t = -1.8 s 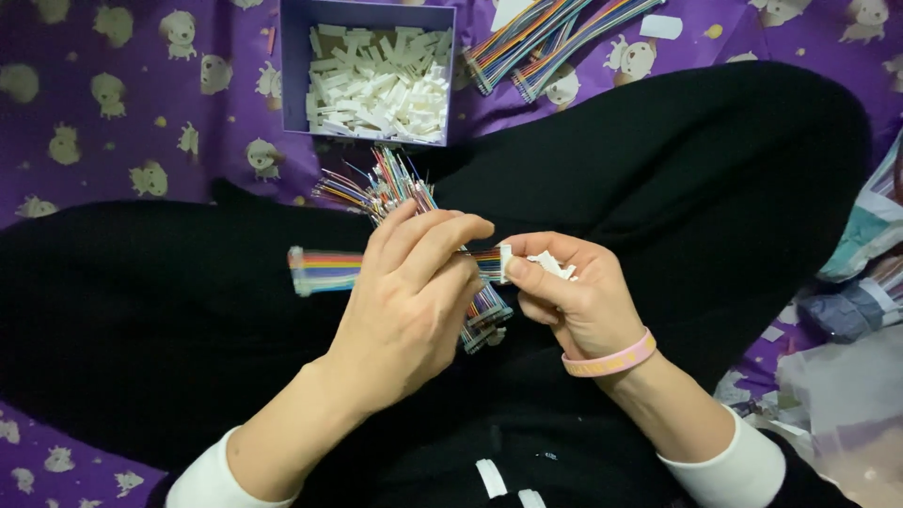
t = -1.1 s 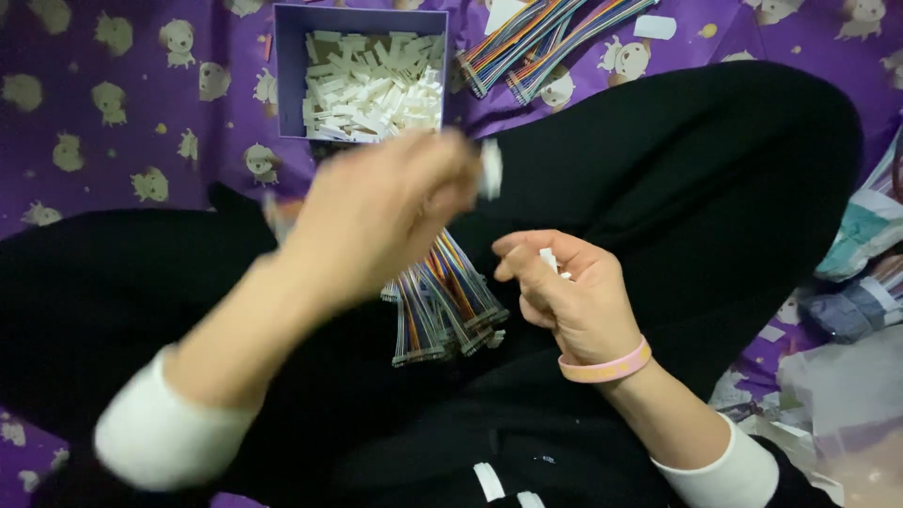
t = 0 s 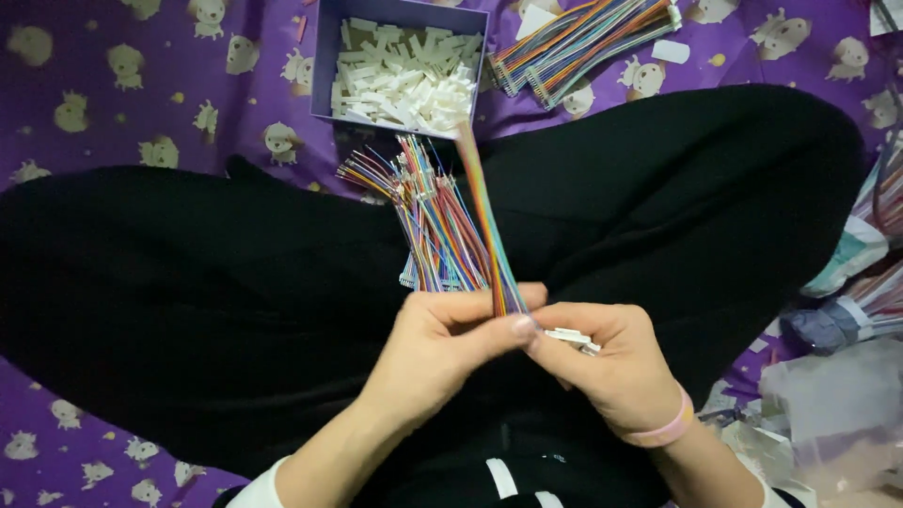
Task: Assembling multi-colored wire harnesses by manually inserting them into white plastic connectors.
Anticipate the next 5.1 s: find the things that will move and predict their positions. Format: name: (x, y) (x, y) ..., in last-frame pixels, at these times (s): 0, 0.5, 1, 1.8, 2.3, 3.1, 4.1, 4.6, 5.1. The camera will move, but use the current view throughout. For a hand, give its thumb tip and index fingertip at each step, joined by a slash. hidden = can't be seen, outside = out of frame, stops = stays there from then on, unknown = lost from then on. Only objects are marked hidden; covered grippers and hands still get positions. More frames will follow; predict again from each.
multicolored wire harness: (491, 237) (481, 238) (473, 290) (493, 359) (487, 364) (462, 345) (431, 354) stops
handful of white plastic connectors: (571, 340) (577, 340) (559, 387) (603, 296) (595, 298) (590, 284) (557, 336) (568, 312) (575, 311)
white plastic connector: hidden hidden hidden hidden hidden hidden (514, 306) (523, 325) (523, 322)
left hand: (521, 325)/(538, 311) (513, 294)/(533, 306) (448, 213)/(485, 210) (527, 326)/(547, 337) (523, 330)/(542, 337) (525, 315)/(542, 321) (502, 328)/(515, 339) (493, 342)/(496, 360) (495, 340)/(495, 358)
right hand: (534, 348)/(519, 341) (529, 345)/(522, 346) (514, 394)/(507, 395) (544, 294)/(519, 290) (527, 300)/(516, 303) (537, 273)/(525, 286) (530, 303)/(500, 291) (539, 325)/(518, 316) (533, 327)/(516, 315)

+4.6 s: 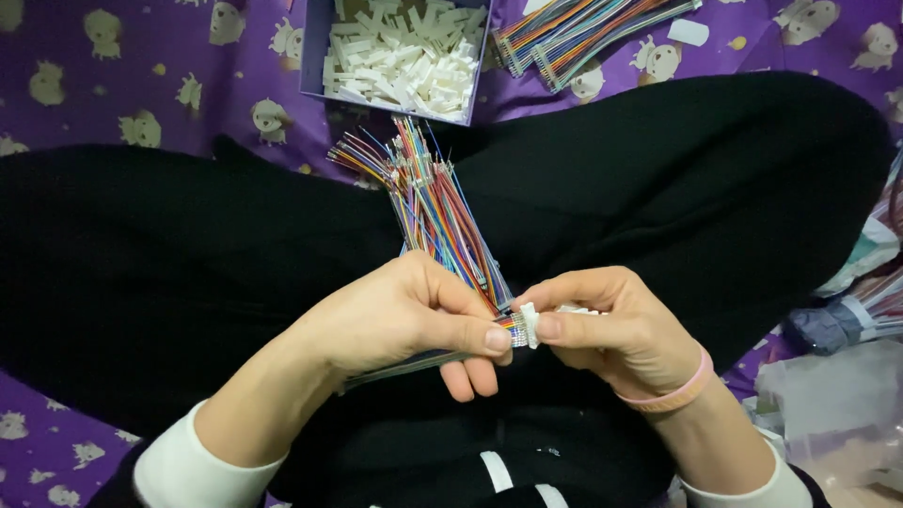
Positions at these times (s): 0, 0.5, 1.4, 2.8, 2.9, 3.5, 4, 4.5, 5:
multicolored wire harness: (430, 356) (428, 355) (424, 328) (422, 322) (424, 319) (433, 302) (438, 310) (436, 307) (431, 294)
handful of white plastic connectors: (576, 313) (583, 312) (579, 305) (577, 314) (581, 311) (589, 299) (595, 303) (592, 307) (581, 305)
white plastic connector: (529, 325) (529, 322) (522, 312) (518, 317) (521, 315) (535, 301) (537, 307) (532, 305) (528, 297)
left hand: (500, 343)/(501, 360) (502, 341)/(500, 359) (500, 331)/(496, 352) (498, 326)/(482, 348) (504, 327)/(484, 351) (502, 309)/(494, 324) (507, 312)/(508, 331) (508, 312)/(510, 326) (507, 306)/(490, 338)
right hand: (545, 326)/(524, 314) (540, 328)/(521, 313) (539, 315)/(520, 301) (530, 326)/(520, 311) (533, 325)/(521, 312) (544, 311)/(530, 294) (550, 313)/(532, 298) (542, 311)/(529, 296) (533, 309)/(523, 291)

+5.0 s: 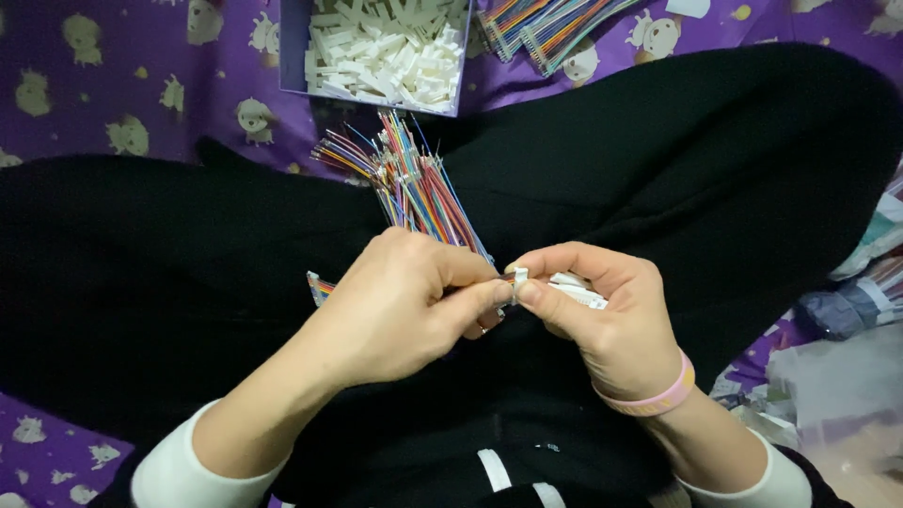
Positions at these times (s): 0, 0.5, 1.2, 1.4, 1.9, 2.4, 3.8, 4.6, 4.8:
multicolored wire harness: (416, 289) (416, 288) (417, 290) (416, 286) (411, 287) (443, 159) (507, 16) stops
multicolored wire harness: hidden hidden hidden hidden hidden hidden (458, 238) (447, 242) (440, 269)
handful of white plastic connectors: (576, 289) (578, 290) (575, 281) (578, 278) (575, 275) (621, 268) hidden (546, 361) (534, 375)
white plastic connector: (519, 285) (519, 292) (519, 280) (521, 274) (520, 271) (548, 139) hidden hidden hidden
left hand: (496, 296)/(481, 330) (486, 290)/(482, 305) (502, 289)/(489, 296) (493, 293)/(478, 305) (488, 294)/(469, 299) (524, 136)/(477, 158) (469, 302)/(483, 304) (446, 238)/(474, 250) (405, 186)/(449, 177)
right hand: (526, 296)/(516, 278) (531, 299)/(517, 284) (530, 286)/(516, 274) (532, 284)/(519, 263) (530, 276)/(516, 257) (572, 232)/(550, 212) (521, 318)/(482, 334) (494, 360)/(475, 359) (489, 377)/(471, 377)

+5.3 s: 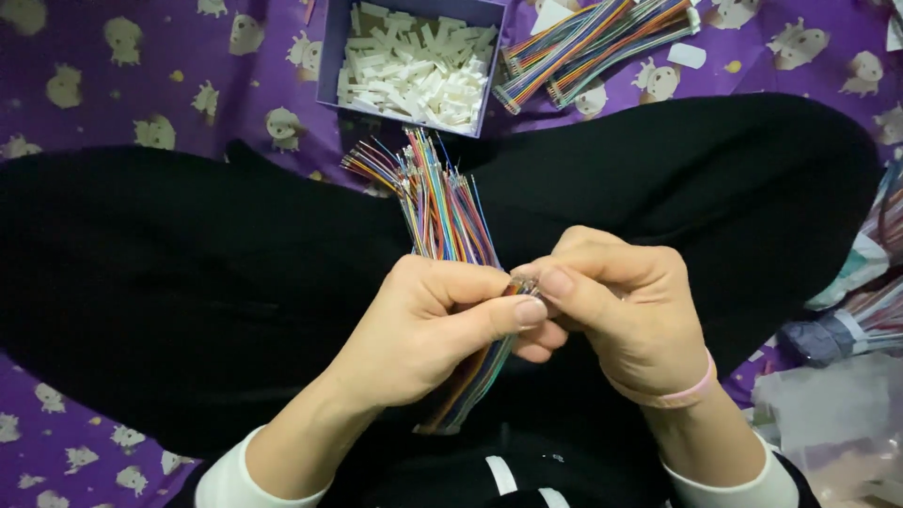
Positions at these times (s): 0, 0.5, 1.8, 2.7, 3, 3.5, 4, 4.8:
multicolored wire harness: (483, 360) (478, 358) (481, 358) (474, 368) (451, 329) (443, 331) stops
handful of white plastic connectors: (621, 295) (618, 292) (604, 293) (595, 293) (585, 305) (573, 320) (551, 312) (593, 308)
white plastic connector: hidden hidden hidden hidden hidden hidden (523, 276) (545, 313)
left hand: (529, 310)/(550, 323) (533, 315)/(550, 322) (525, 314)/(546, 323) (530, 317)/(546, 331) (513, 294)/(531, 292) (500, 318)/(510, 333) (509, 321)/(525, 328) (518, 330)/(519, 349)
right hand: (546, 278)/(528, 279) (556, 283)/(535, 283) (542, 290)/(530, 286) (529, 292)/(524, 292) (564, 240)/(529, 254) (549, 286)/(514, 256) (549, 271)/(493, 253) (559, 320)/(536, 308)

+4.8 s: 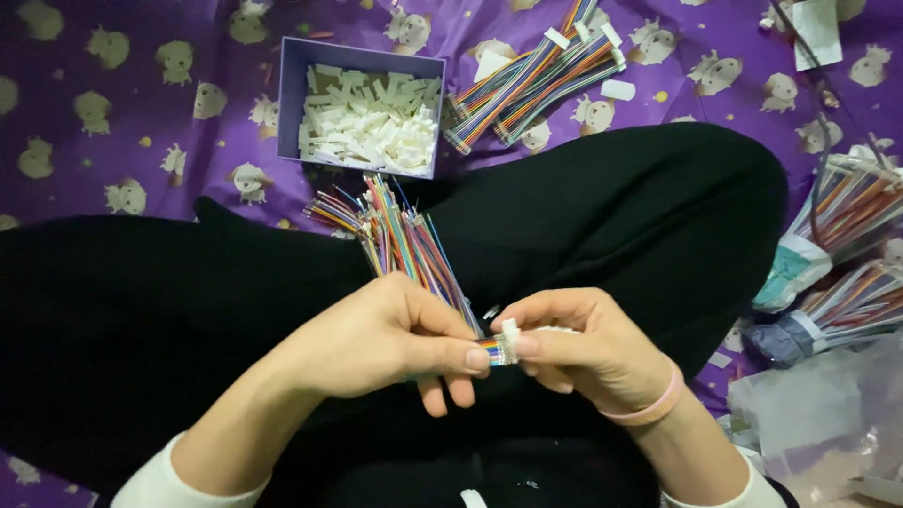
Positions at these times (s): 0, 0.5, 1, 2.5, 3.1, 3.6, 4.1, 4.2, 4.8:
multicolored wire harness: (412, 364) (420, 367) (423, 364) (401, 352) (401, 347) (380, 354) (399, 346) (394, 340) (382, 338)
white plastic connector: (509, 340) (510, 341) (509, 337) (498, 332) (498, 332) (493, 335) (500, 323) (502, 327) (493, 332)
left hand: (480, 360)/(484, 378) (480, 357)/(480, 376) (478, 355)/(477, 374) (476, 348)/(467, 370) (476, 346)/(472, 369) (471, 342)/(455, 368) (476, 351)/(470, 371) (465, 349)/(453, 372) (473, 349)/(456, 377)
right hand: (522, 346)/(502, 335) (520, 344)/(499, 331) (520, 339)/(497, 323) (512, 340)/(496, 324) (510, 339)/(498, 328) (502, 348)/(491, 335) (510, 335)/(499, 318) (509, 340)/(500, 322) (500, 344)/(491, 329)

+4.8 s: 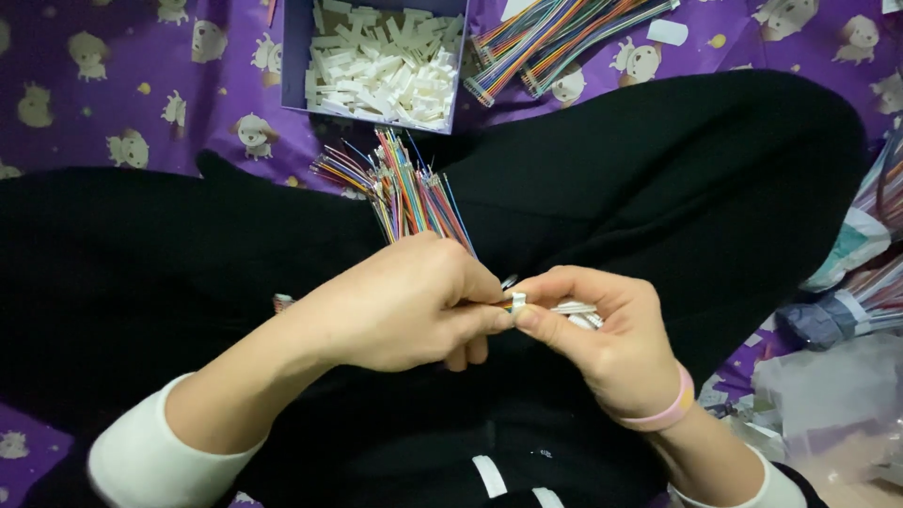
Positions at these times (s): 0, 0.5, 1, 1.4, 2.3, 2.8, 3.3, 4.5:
multicolored wire harness: (399, 309) (416, 294) (409, 296) (408, 299) (528, 48) stops
multicolored wire harness: hidden hidden hidden hidden hidden hidden (473, 252) (501, 231)
handful of white plastic connectors: (577, 313) (580, 300) (577, 308) (571, 308) hidden hidden hidden (578, 357)
white plastic connector: (518, 306) (528, 294) (520, 304) (516, 299) hidden hidden hidden outside
left hand: (497, 324)/(476, 353) (488, 311)/(466, 326) (485, 307)/(468, 315) (490, 308)/(475, 316) (446, 263)/(442, 259) (463, 270)/(475, 265) (451, 257)/(474, 258) (526, 310)/(556, 308)
right hand: (524, 319)/(514, 302) (534, 303)/(521, 286) (531, 313)/(515, 295) (523, 310)/(511, 292) (519, 286)/(523, 291) (578, 299)/(551, 291) (522, 331)/(510, 305) (530, 359)/(512, 350)

